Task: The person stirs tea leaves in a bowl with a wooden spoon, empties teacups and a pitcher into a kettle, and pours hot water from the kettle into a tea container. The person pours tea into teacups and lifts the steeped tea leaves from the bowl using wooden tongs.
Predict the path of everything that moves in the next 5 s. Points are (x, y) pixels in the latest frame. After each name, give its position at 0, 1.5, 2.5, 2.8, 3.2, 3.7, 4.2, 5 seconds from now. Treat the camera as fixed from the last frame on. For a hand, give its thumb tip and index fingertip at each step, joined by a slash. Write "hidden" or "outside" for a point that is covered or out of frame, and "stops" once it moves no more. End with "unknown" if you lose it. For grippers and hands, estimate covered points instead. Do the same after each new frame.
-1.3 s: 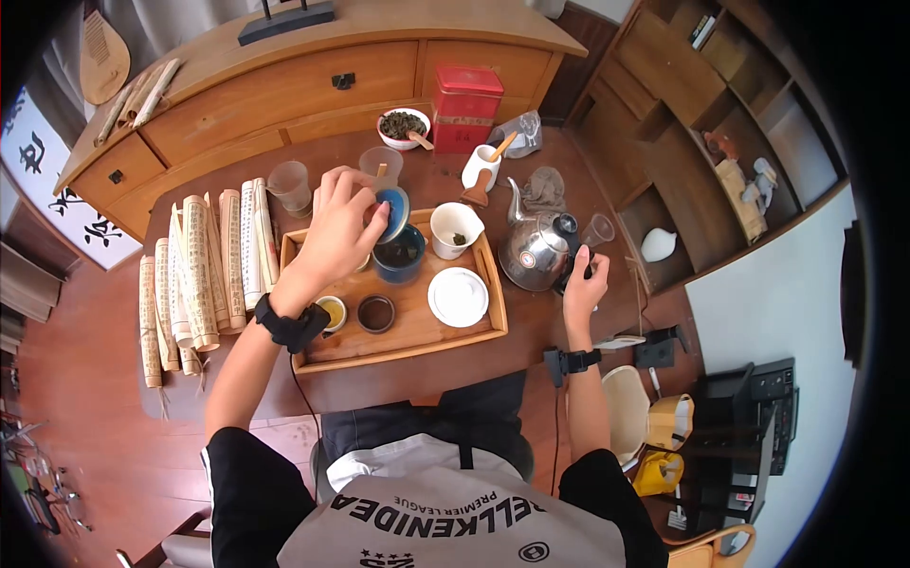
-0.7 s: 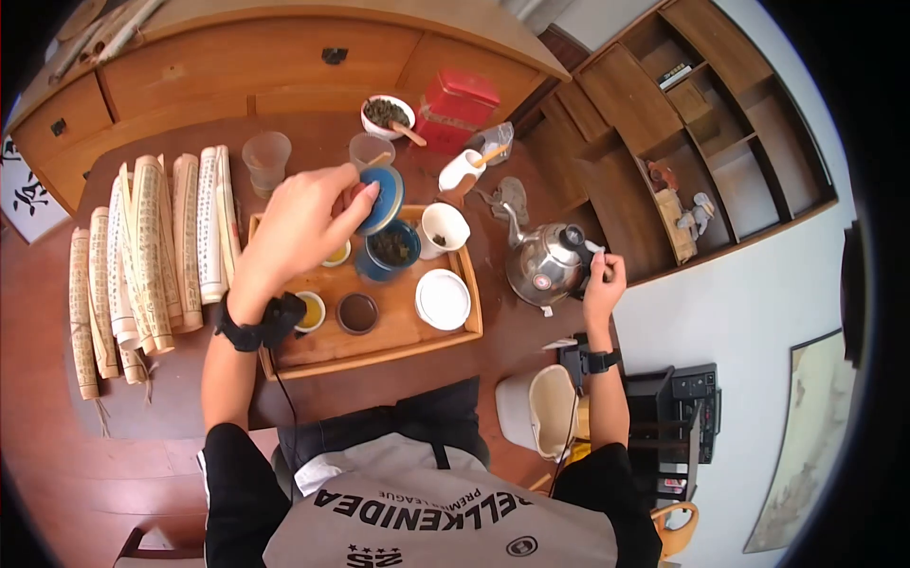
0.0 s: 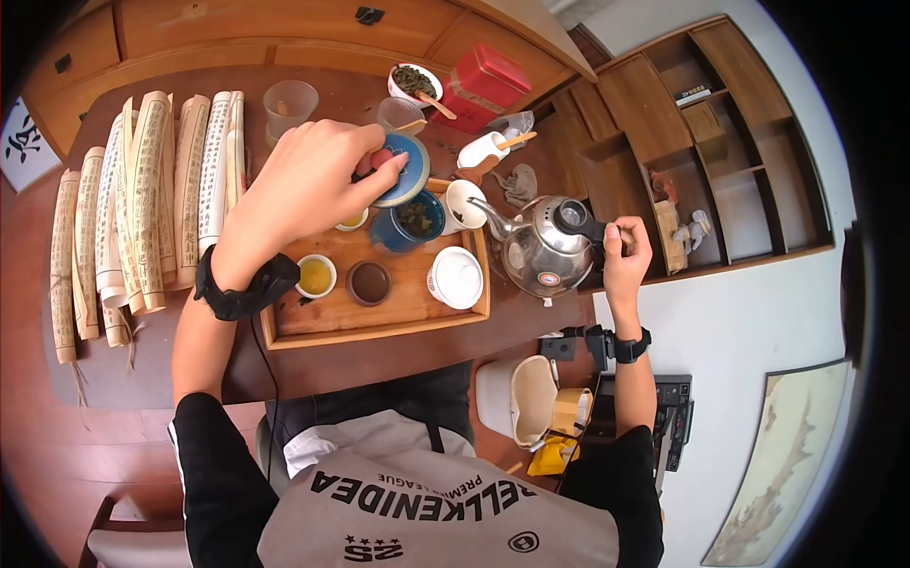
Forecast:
blue teapot lid with red knob: (397, 169) (387, 171) (389, 176) (390, 178) (389, 180) (388, 181) (389, 183) (386, 208)
left hand: (399, 161)/(359, 168) (388, 164)/(353, 167) (385, 174)/(353, 173) (383, 173)/(355, 173) (383, 174)/(355, 174) (383, 176)/(353, 174) (388, 177)/(354, 176) (390, 205)/(356, 209)
right hand: (608, 224)/(613, 228) (592, 205)/(611, 204) (590, 203)/(610, 201) (588, 202)/(609, 201) (588, 206)/(606, 206) (593, 206)/(606, 210) (614, 226)/(610, 235) (573, 247)/(568, 257)

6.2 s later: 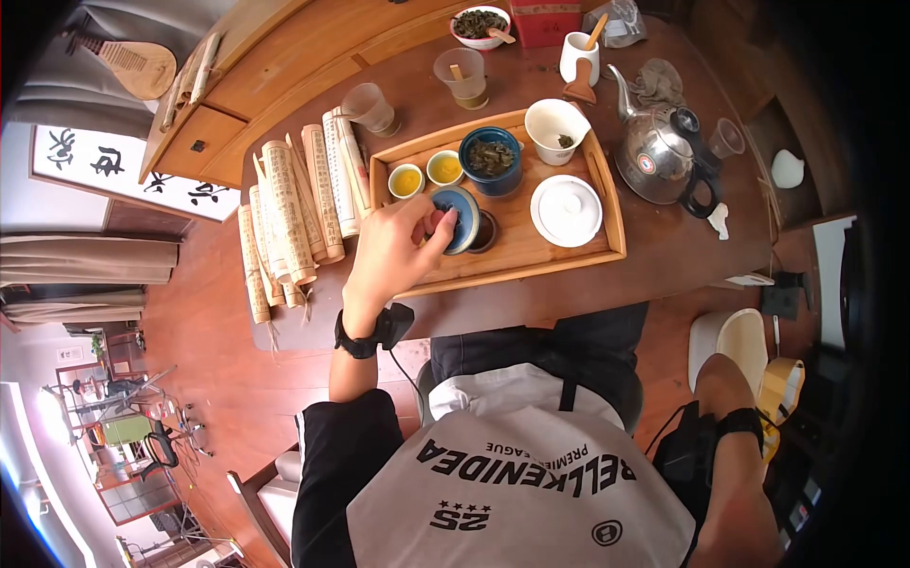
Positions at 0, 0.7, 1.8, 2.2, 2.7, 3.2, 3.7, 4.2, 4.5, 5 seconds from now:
blue teapot lid with red knob: (452, 220) (450, 209) (442, 203) (468, 172) (497, 154) (493, 153) stops
left hand: (452, 219)/(430, 228) (449, 205)/(426, 215) (439, 199)/(417, 211) (463, 166)/(438, 174) (499, 150)/(472, 155) (499, 146)/(472, 150) (479, 163)/(446, 174) (507, 191)/(490, 123) (508, 187)/(499, 128) (503, 196)/(496, 129)

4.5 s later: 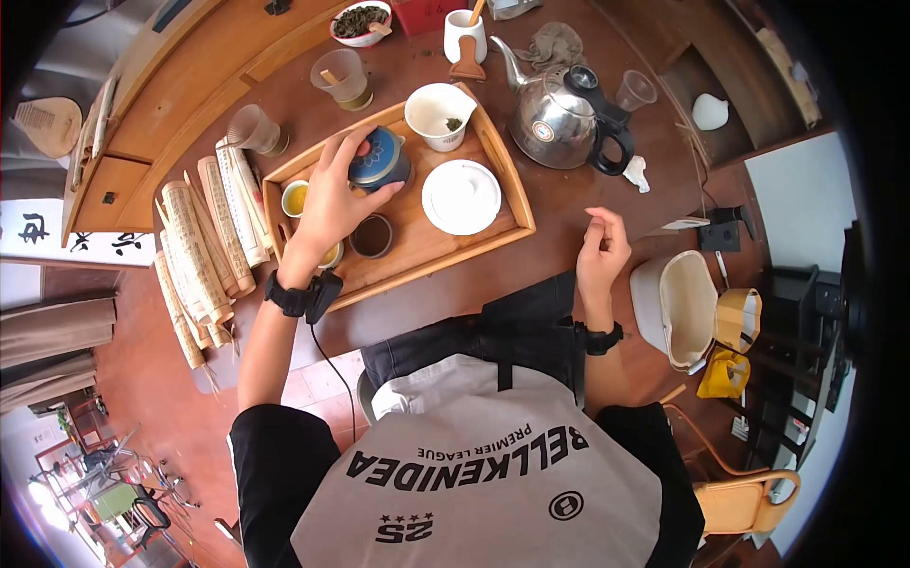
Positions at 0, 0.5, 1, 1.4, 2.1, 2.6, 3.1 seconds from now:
blue teapot lid with red knob: (371, 153) (370, 154) (370, 154) (372, 138) (398, 99) (410, 98) (413, 99)
blue ceramic teapot: (381, 163) (381, 163) (380, 164) (377, 154) (385, 113) (393, 109) (392, 105)
left hand: (394, 185)/(375, 126) (391, 195)/(373, 128) (398, 188)/(373, 126) (394, 173)/(382, 113) (404, 139)/(412, 83) (406, 131)/(424, 84) (403, 128)/(426, 88)

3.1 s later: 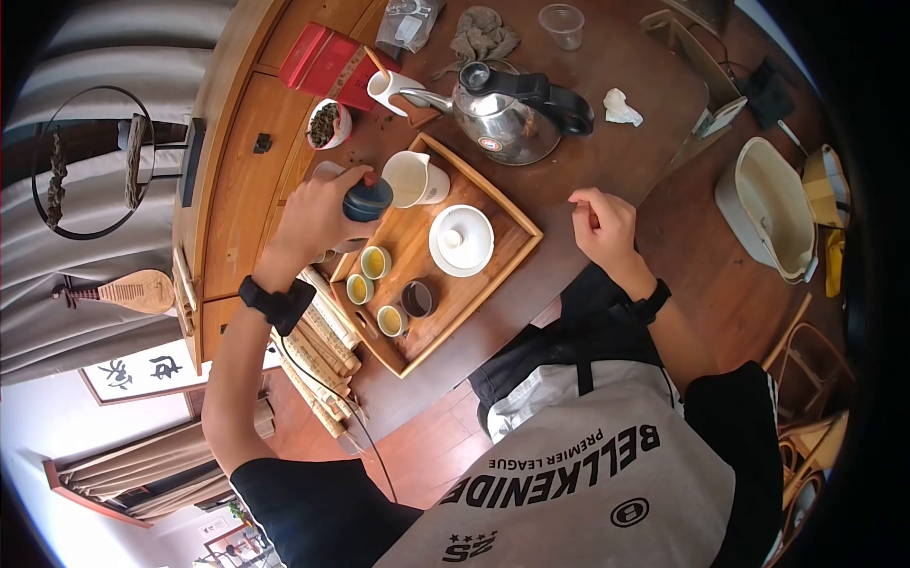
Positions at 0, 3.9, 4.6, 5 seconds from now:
blue ceramic teapot: (361, 203) (332, 194) stops
left hand: (373, 220)/(370, 180) (353, 208)/(369, 173) unknown

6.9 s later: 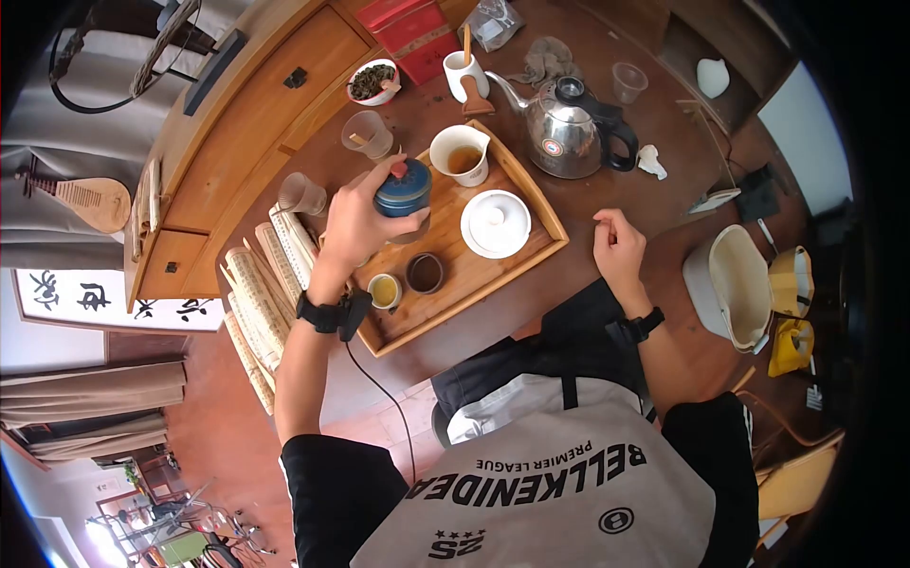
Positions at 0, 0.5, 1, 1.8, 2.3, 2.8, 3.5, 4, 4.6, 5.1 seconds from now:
blue teapot lid with red knob: (402, 180) (412, 186) (411, 198) (408, 204) (407, 206) (408, 206) (406, 208) (393, 201) (348, 289) (361, 322)
blue ceramic teapot: (404, 197) (420, 201) (421, 209) stops
left hand: (420, 212)/(402, 161) (440, 210)/(411, 166) (441, 223)/(401, 170) (430, 225)/(400, 180) (429, 224)/(397, 185) (429, 232)/(395, 184) (428, 226)/(391, 187) (385, 195)/(371, 197) (330, 291)/(352, 293) (345, 331)/(363, 321)

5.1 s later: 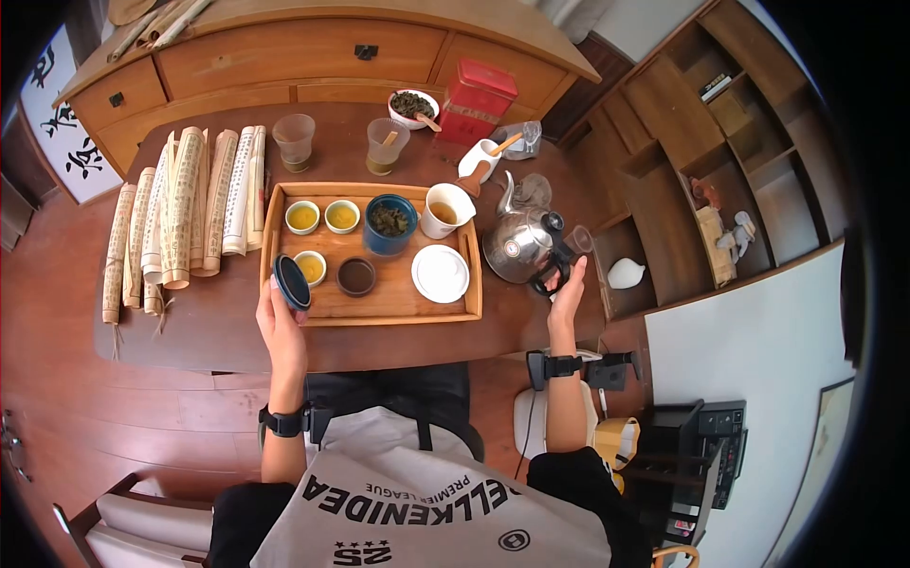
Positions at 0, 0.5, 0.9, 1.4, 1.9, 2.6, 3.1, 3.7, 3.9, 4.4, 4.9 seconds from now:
stainless steel gooseneck kettle: (522, 244) (526, 243) (530, 237) (515, 232) (509, 228) (502, 217) (503, 214) (503, 213) (501, 212) stops
blue teapot lid with red knob: (291, 281) (291, 293) (317, 303) (325, 299) (334, 302) (339, 303) stops
left hand: (271, 279)/(293, 281) (272, 288)/(290, 301) (300, 297)/(316, 312) (314, 293)/(326, 307) (322, 296)/(330, 312) (327, 298)/(331, 311) stops
right hand: (582, 256)/(556, 276) (581, 236)/(561, 255) (588, 213)/(580, 240) (554, 192)/(567, 217) (528, 187)/(558, 207) (505, 177)/(540, 190) (502, 173)/(540, 183) (499, 170)/(539, 180) (498, 170)/(538, 178) (493, 169)/(536, 178) (487, 167)/(531, 171)

